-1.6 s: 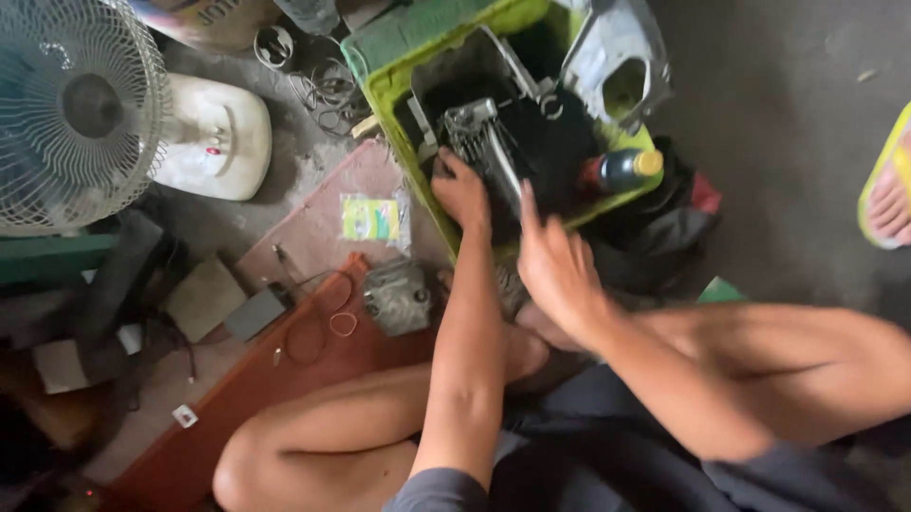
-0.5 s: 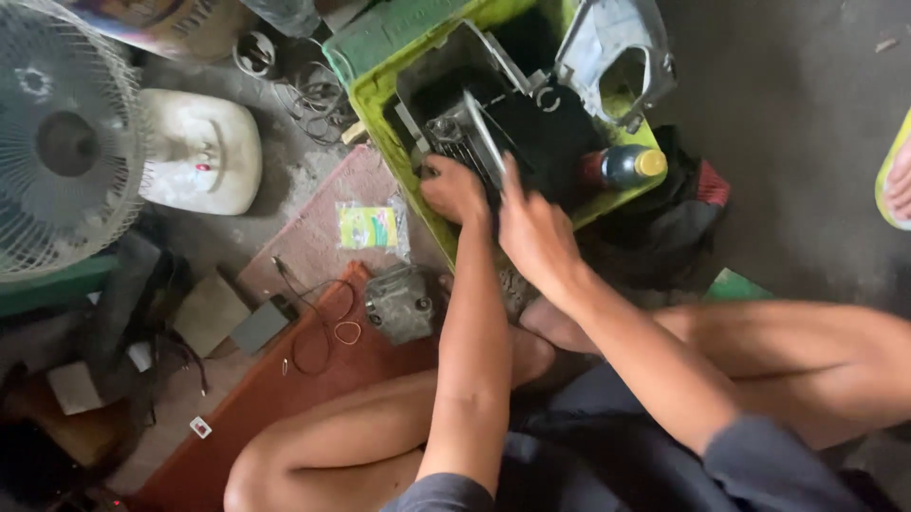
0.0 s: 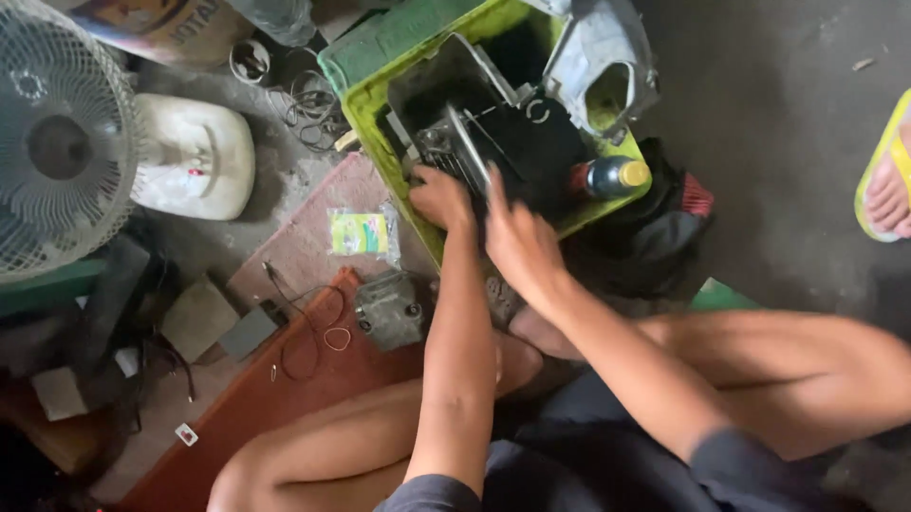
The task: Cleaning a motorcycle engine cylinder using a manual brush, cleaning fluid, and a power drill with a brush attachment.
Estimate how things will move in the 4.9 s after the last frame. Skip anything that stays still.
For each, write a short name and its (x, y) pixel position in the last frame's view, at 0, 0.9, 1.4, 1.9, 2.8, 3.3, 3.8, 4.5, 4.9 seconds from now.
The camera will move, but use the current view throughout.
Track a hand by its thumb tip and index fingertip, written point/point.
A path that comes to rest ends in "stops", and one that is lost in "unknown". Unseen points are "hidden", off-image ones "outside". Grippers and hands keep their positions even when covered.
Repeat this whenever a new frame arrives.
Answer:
wire brush with red handle: (478, 162) (492, 197) (492, 207) (488, 193) (495, 215) (494, 205) (496, 208) (479, 125) (497, 178)
right hand: (492, 220)/(491, 173) (508, 249)/(507, 201) (515, 269)/(505, 216) (505, 252)/(501, 203) (524, 276)/(509, 224) (525, 266)/(507, 213) (518, 267)/(508, 215) (493, 173)/(487, 123) (511, 224)/(507, 184)

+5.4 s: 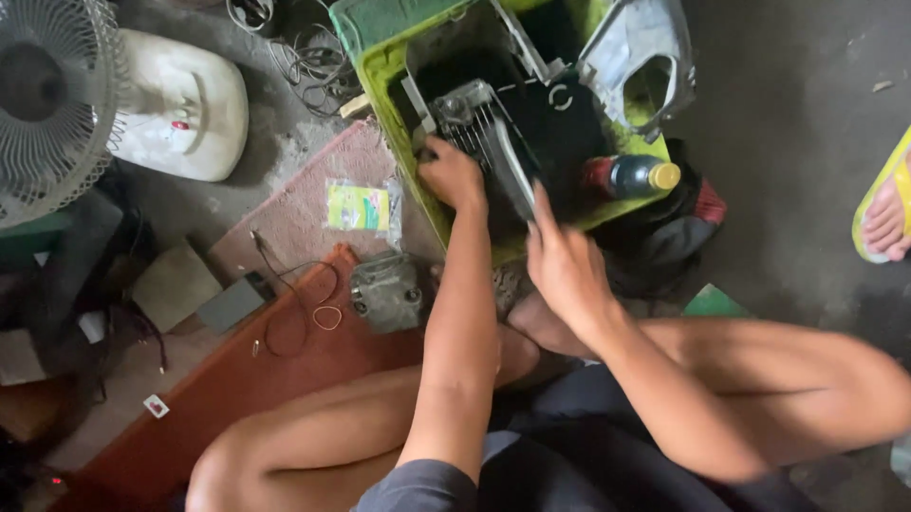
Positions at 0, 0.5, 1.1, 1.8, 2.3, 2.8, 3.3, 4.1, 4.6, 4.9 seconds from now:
finned metal engine cylinder: (463, 122) (465, 118) (470, 122) (456, 123) (459, 121) (462, 124) (458, 121) (481, 152) stops
wire brush with red handle: (521, 181) (512, 172) (501, 162) (473, 115) (505, 129) (504, 126) (503, 128) (523, 129) (493, 128) (513, 200)
left hand: (432, 138)/(443, 159) (429, 138)/(446, 157) (433, 136)/(454, 152) (427, 137)/(446, 154) (424, 140)/(440, 157) (434, 140)/(451, 152) (432, 139)/(442, 160) (453, 149)/(432, 180) (451, 158)/(461, 166) (450, 158)/(454, 163)
right hand: (533, 234)/(533, 188) (522, 236)/(523, 180) (517, 222)/(514, 169) (496, 179)/(485, 122) (516, 180)/(511, 134) (518, 177)/(511, 129) (515, 186)/(514, 135) (535, 183)/(536, 122) (500, 190)/(503, 139) (524, 262)/(524, 214)

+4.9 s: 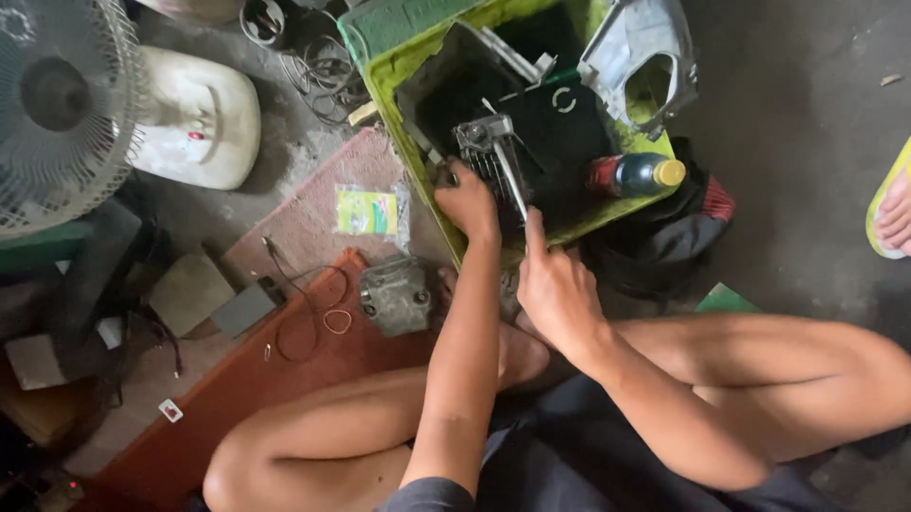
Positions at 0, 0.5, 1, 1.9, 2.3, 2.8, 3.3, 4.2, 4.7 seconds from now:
finned metal engine cylinder: (485, 151) (485, 154) (482, 152) (515, 142) (522, 138) (519, 139) (519, 136) (508, 142) (491, 148)
wire brush with red handle: (520, 201) (522, 188) (513, 119) (552, 236) (556, 222) (542, 220) (549, 216) (536, 213) (559, 245)
left hand: (457, 162)/(461, 167) (455, 168)/(461, 172) (467, 163)/(456, 172) (490, 164)/(487, 163) (494, 160)/(491, 159) (493, 160)/(491, 161) (497, 160)/(495, 162) (481, 162)/(479, 164) (462, 163)/(456, 176)
right hand: (531, 262)/(530, 214) (532, 245)/(535, 196) (517, 160)/(518, 127) (556, 272)/(554, 241) (565, 251)/(558, 232) (550, 257)/(549, 229) (554, 254)/(558, 222) (541, 250)/(541, 215) (572, 271)/(563, 249)

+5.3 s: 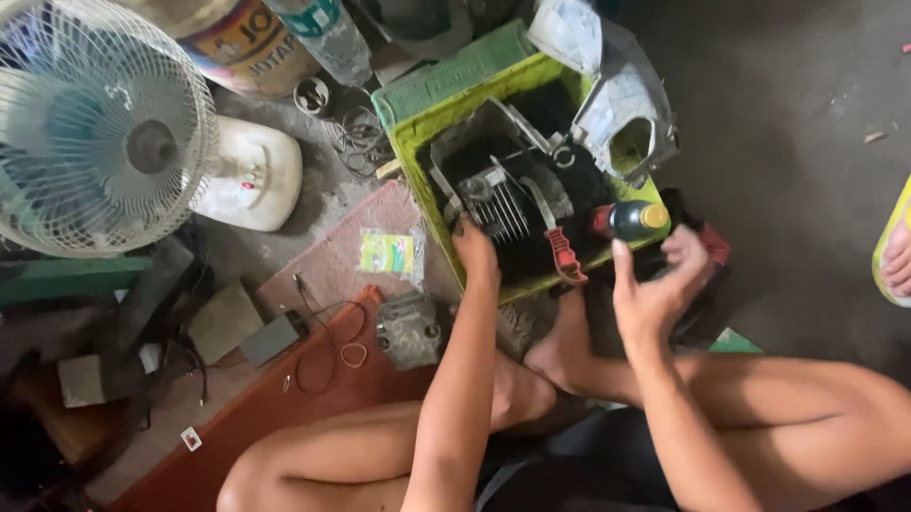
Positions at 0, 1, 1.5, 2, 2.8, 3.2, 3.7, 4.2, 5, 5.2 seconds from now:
finned metal engine cylinder: (494, 201) (502, 198) (503, 199) (513, 189) (514, 194) (513, 194) (506, 194) (504, 201) (512, 209) (512, 209)
dark plastic bottle with yellow cap: (629, 220) (566, 221) (558, 227) (561, 219) (565, 226) (565, 234) (584, 255) (574, 253) (575, 231) (565, 252)
left hand: (467, 219)/(468, 230) (471, 218)/(473, 225) (473, 215)/(478, 218) (487, 207)/(483, 210) (490, 206)/(492, 204) (486, 207)/(486, 204) (495, 204)/(486, 206) (484, 184)/(471, 212) (477, 192)/(496, 198) (470, 193)/(497, 189)
right hand: (619, 244)/(678, 230) (548, 253)/(561, 213) (553, 263)/(559, 225) (555, 256)/(564, 207) (558, 263)/(569, 218) (556, 275)/(570, 222) (575, 290)/(588, 243) (569, 287)/(576, 241) (571, 269)/(584, 224) (568, 291)/(580, 249)

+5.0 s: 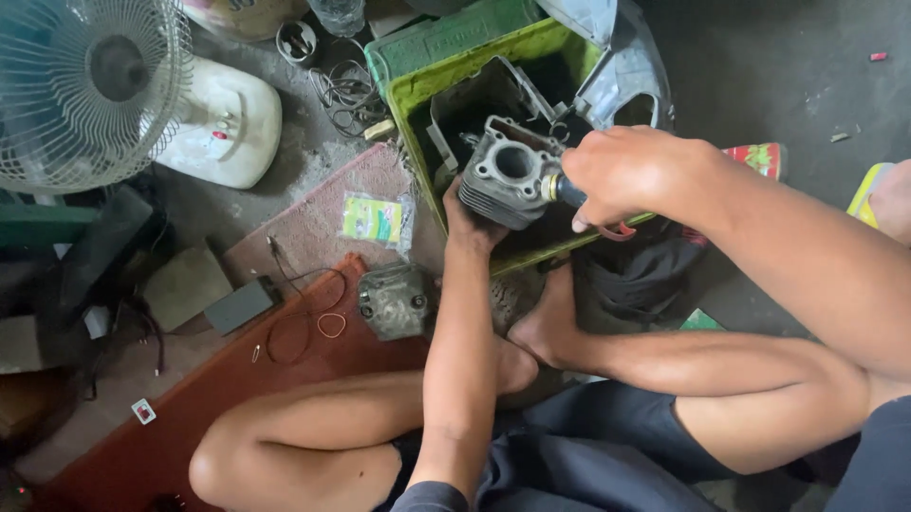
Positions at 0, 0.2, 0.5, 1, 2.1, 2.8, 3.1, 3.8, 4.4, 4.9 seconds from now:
finned metal engine cylinder: (510, 174) (511, 172) (512, 168) (526, 182) (528, 157) (527, 168) (521, 164) (498, 161) (491, 162) (486, 149)
wire brush with red handle: (612, 229) (612, 229) (612, 229) (612, 229) (612, 229) (612, 229) (612, 229) (612, 229) (564, 173) (544, 195)
dark plastic bottle with yellow cap: (585, 191) (574, 212) (573, 216) (588, 178) (589, 213) (605, 201) (596, 212) (635, 193) (621, 194) (621, 194)
left hand: (477, 151)/(492, 163) (473, 151)/(495, 152) (505, 142)/(499, 156) (494, 163)/(504, 172) (514, 169)/(515, 166) (493, 175)/(497, 174) (487, 175)/(485, 173) (472, 183)/(468, 185) (465, 176)/(459, 186) (463, 151)/(464, 172)
right hand: (578, 229)/(592, 185) (575, 251)/(587, 210) (569, 254)/(577, 210) (580, 214)/(594, 168) (577, 241)/(585, 197) (591, 234)/(604, 191) (584, 239)/(579, 194) (639, 169)/(658, 164) (563, 208)/(576, 191) (555, 246)/(548, 205)

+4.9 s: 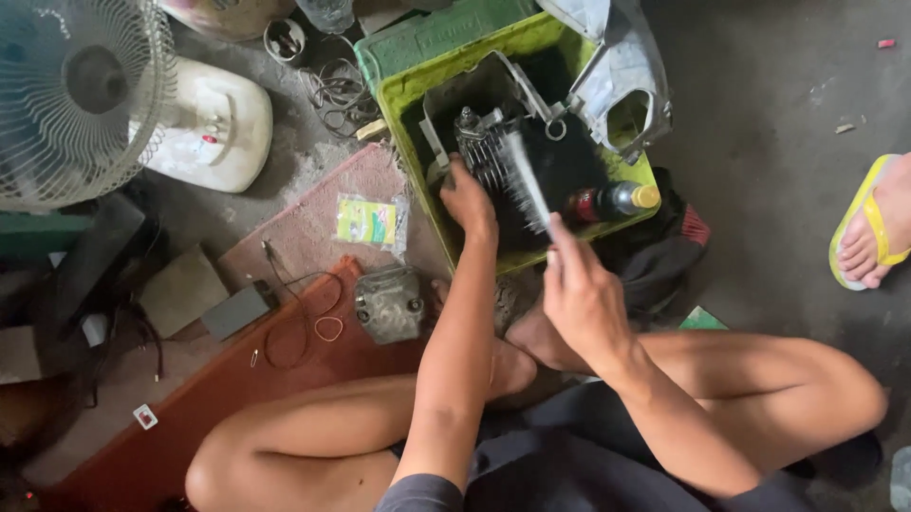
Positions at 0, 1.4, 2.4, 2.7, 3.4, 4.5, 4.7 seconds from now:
finned metal engine cylinder: (483, 152) (477, 155) (483, 171) (474, 161) (468, 162) (475, 162) (491, 165)
wire brush with red handle: (541, 206) (531, 106) (527, 157) (520, 144) (504, 119) (520, 144) (539, 217)
right hand: (553, 256)/(545, 214) (504, 172)/(500, 129) (519, 235)/(517, 186) (505, 204)/(506, 152) (489, 185)/(490, 126) (506, 216)/(512, 161) (542, 293)/(541, 235)

